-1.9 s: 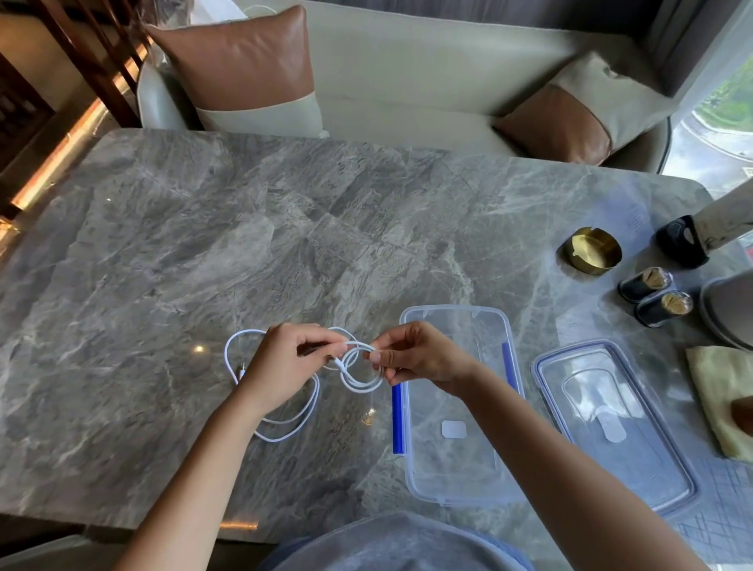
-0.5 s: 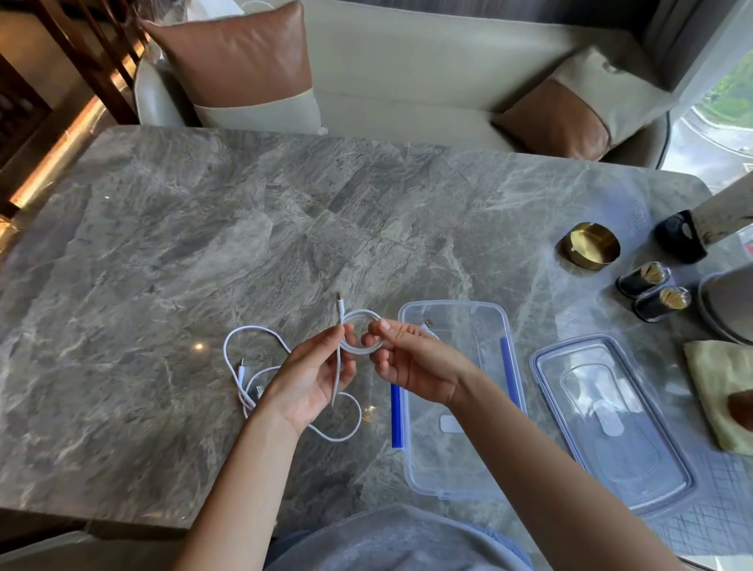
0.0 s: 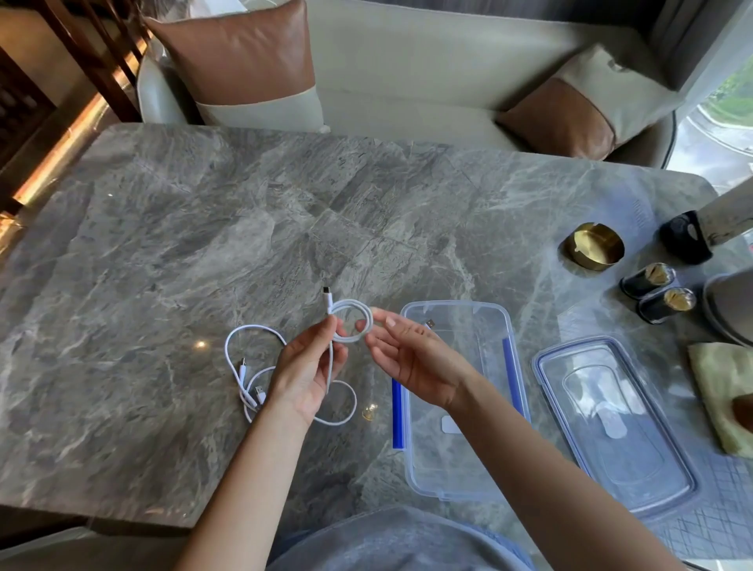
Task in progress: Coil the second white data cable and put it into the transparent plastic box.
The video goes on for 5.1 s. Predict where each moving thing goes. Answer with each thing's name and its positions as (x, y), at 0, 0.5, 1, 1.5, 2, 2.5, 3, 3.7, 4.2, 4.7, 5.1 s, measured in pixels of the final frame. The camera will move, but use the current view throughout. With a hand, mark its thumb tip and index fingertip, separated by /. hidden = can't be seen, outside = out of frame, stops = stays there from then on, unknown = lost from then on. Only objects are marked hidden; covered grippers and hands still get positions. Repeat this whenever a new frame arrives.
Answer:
thin white data cable: (347, 326) (348, 308) (341, 317) (345, 320) (347, 330) (353, 346) (357, 349) (353, 334) (353, 333) (340, 312) (346, 324)
left hand: (335, 318)/(341, 323) (332, 301)/(346, 313) (325, 314)/(335, 317) (323, 321)/(331, 322) (332, 330)/(339, 332) (304, 316)/(311, 293) (336, 352)/(335, 350) (335, 334)/(348, 332) (333, 330)/(349, 327) (321, 314)/(333, 310) (327, 328)/(338, 323)
right hand: (381, 321)/(359, 314) (341, 351)/(322, 358) (361, 325)/(356, 324) (359, 315)/(339, 322) (360, 332)/(343, 347) (366, 340)/(364, 358) (374, 339)/(372, 361) (366, 324)/(359, 342) (364, 322)/(352, 337) (352, 329)/(330, 354) (367, 311)/(342, 318)

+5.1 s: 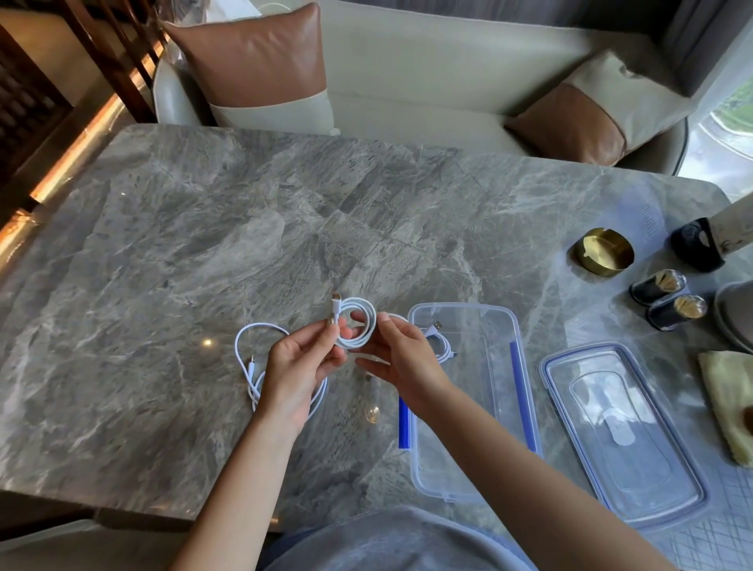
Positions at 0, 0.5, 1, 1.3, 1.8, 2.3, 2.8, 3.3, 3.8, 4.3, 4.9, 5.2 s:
thin white data cable: (355, 323) (357, 331) (348, 376) (351, 401) (374, 357) (371, 353) (367, 344) (367, 331) (367, 324) (363, 316) (364, 294) (359, 317)
left hand: (337, 327)/(348, 321) (339, 338)/(355, 333) (335, 339)/(349, 311) (389, 341)/(407, 336) (351, 332)/(361, 327) (353, 366)/(362, 365) (354, 349)/(361, 340) (358, 345)/(370, 336) (351, 340)/(366, 328) (352, 322)/(365, 321) (350, 305)/(365, 306) (345, 326)/(355, 320)
right hand: (376, 311)/(351, 317) (371, 324)/(359, 335) (360, 359)/(352, 374) (357, 383)/(353, 398) (380, 348)/(378, 359) (378, 337)/(373, 346) (376, 334)/(369, 346) (378, 329)/(367, 323) (379, 319)/(368, 315) (373, 316)/(365, 307) (364, 344)/(338, 364) (388, 316)/(368, 317)

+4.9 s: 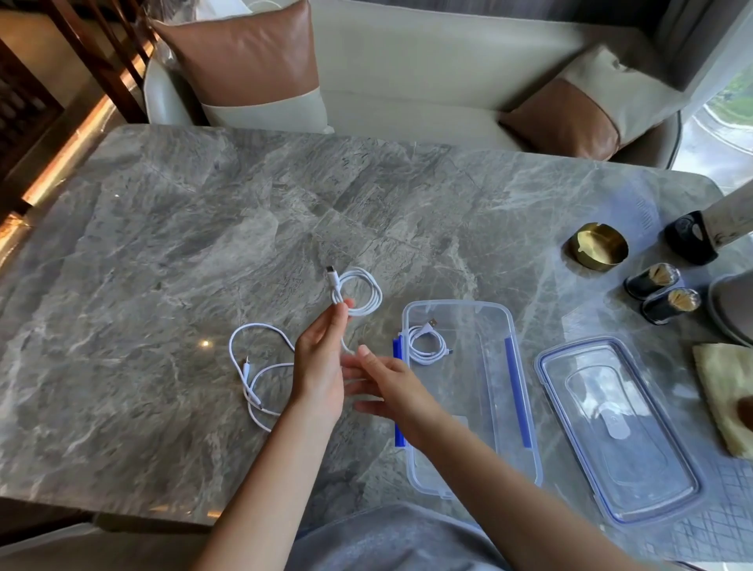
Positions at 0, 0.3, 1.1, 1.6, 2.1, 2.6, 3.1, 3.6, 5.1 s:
thin white data cable: (356, 293) (352, 316) (361, 345) (357, 352) (360, 339) (350, 331) (368, 340) (380, 362) (465, 339)
left hand: (343, 304)/(358, 305) (338, 325)/(349, 319) (343, 344)/(357, 349) (345, 344)/(356, 354) (344, 323)/(360, 339) (321, 314)/(338, 333) (348, 316)/(352, 347) (371, 334)/(365, 363) (408, 364)/(405, 333)
right hand: (357, 343)/(332, 363) (382, 314)/(362, 316) (377, 336)/(357, 325) (372, 344)/(361, 352) (372, 341)/(357, 334) (370, 328)/(369, 352) (367, 344)/(367, 343) (387, 328)/(370, 342) (457, 343)/(456, 345)

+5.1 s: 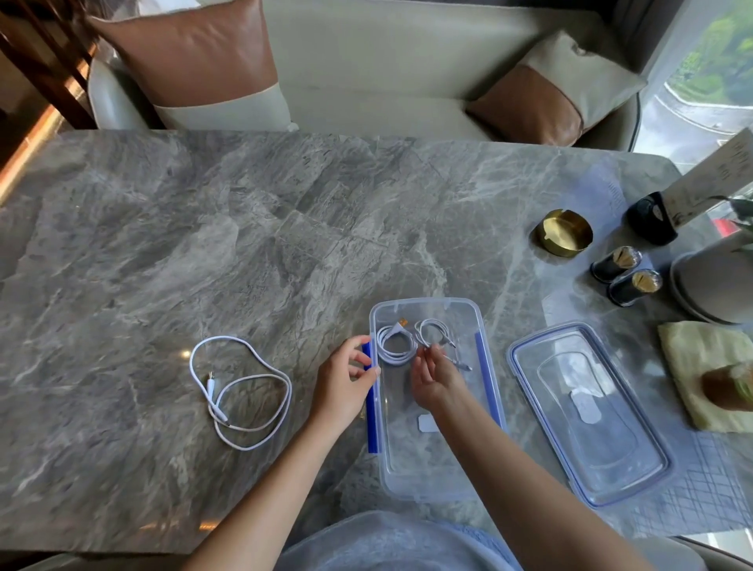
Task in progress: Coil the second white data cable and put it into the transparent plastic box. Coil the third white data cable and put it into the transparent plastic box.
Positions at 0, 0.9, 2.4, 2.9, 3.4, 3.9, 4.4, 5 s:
white data cable: (240, 391) (240, 391) (237, 393) (258, 384) (264, 380) (269, 387) (277, 383) (285, 372)
left hand: (377, 368)/(372, 336) (376, 367)/(370, 338) (229, 391)/(233, 386) (210, 368)/(227, 372) (228, 352)/(241, 347) (248, 350)/(255, 347) (257, 366)/(264, 357) (282, 359)/(296, 342)
right hand: (428, 341)/(426, 344) (440, 344)/(416, 351) (250, 377)/(256, 380) (281, 330)/(276, 348) (262, 364)/(275, 315) (268, 397)/(275, 390) (298, 330)/(297, 334) (276, 355)/(280, 353)

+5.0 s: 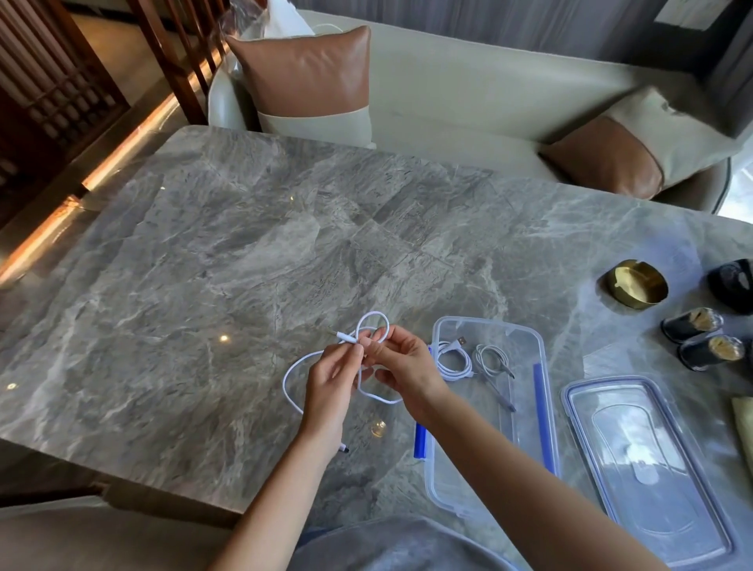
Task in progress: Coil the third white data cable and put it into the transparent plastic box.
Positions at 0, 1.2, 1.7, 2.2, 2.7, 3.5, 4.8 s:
white data cable: (359, 359) (361, 368) (351, 335) (353, 334) (354, 355) (359, 378) (371, 353)
left hand: (359, 346)/(373, 334) (354, 344)/(372, 338) (333, 328)/(346, 324) (335, 343)/(344, 332) (339, 357)/(354, 356) (342, 338)/(347, 327) (375, 365)/(379, 357)
right hand: (356, 341)/(358, 340) (367, 355)/(354, 327) (366, 334)/(337, 376) (370, 324)/(361, 313) (376, 353)/(363, 346) (385, 372)/(368, 366) (392, 335)/(382, 322)

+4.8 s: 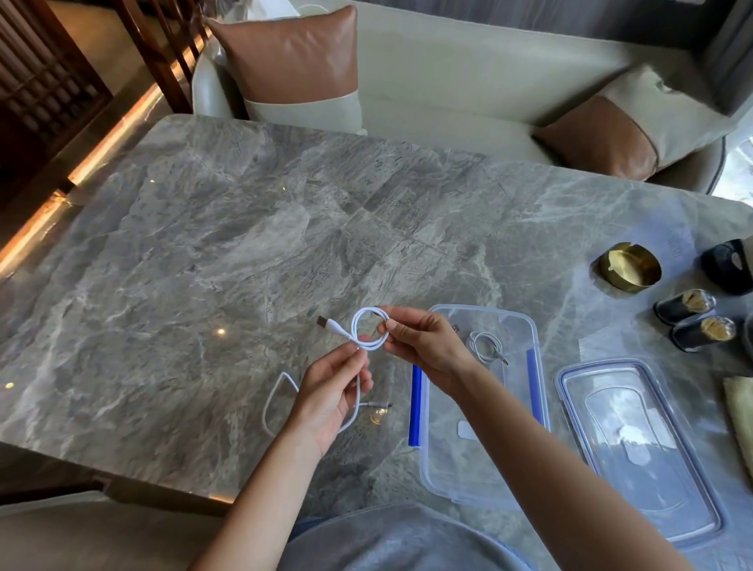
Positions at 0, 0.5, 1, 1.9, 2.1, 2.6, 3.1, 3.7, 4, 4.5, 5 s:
white data cable: (362, 344) (363, 340) (353, 333) (350, 328) (335, 314) (356, 316) (341, 303) (349, 301) (357, 327) (368, 351) (373, 350)
left hand: (366, 356)/(369, 347) (356, 335)/(364, 333) (338, 325)/(348, 317) (338, 324)/(350, 322) (324, 312)/(336, 312) (343, 321)/(356, 318) (326, 317)/(337, 315) (332, 314)/(344, 315) (343, 335)/(354, 338) (324, 353)/(317, 321) (356, 351)/(360, 346)
right hand: (383, 325)/(373, 312) (387, 326)/(375, 313) (370, 326)/(371, 312) (367, 326)/(375, 327) (363, 334)/(353, 378) (378, 315)/(371, 314) (371, 313)/(366, 293) (379, 309)/(371, 296) (377, 324)/(364, 307) (387, 349)/(366, 333) (397, 337)/(377, 322)

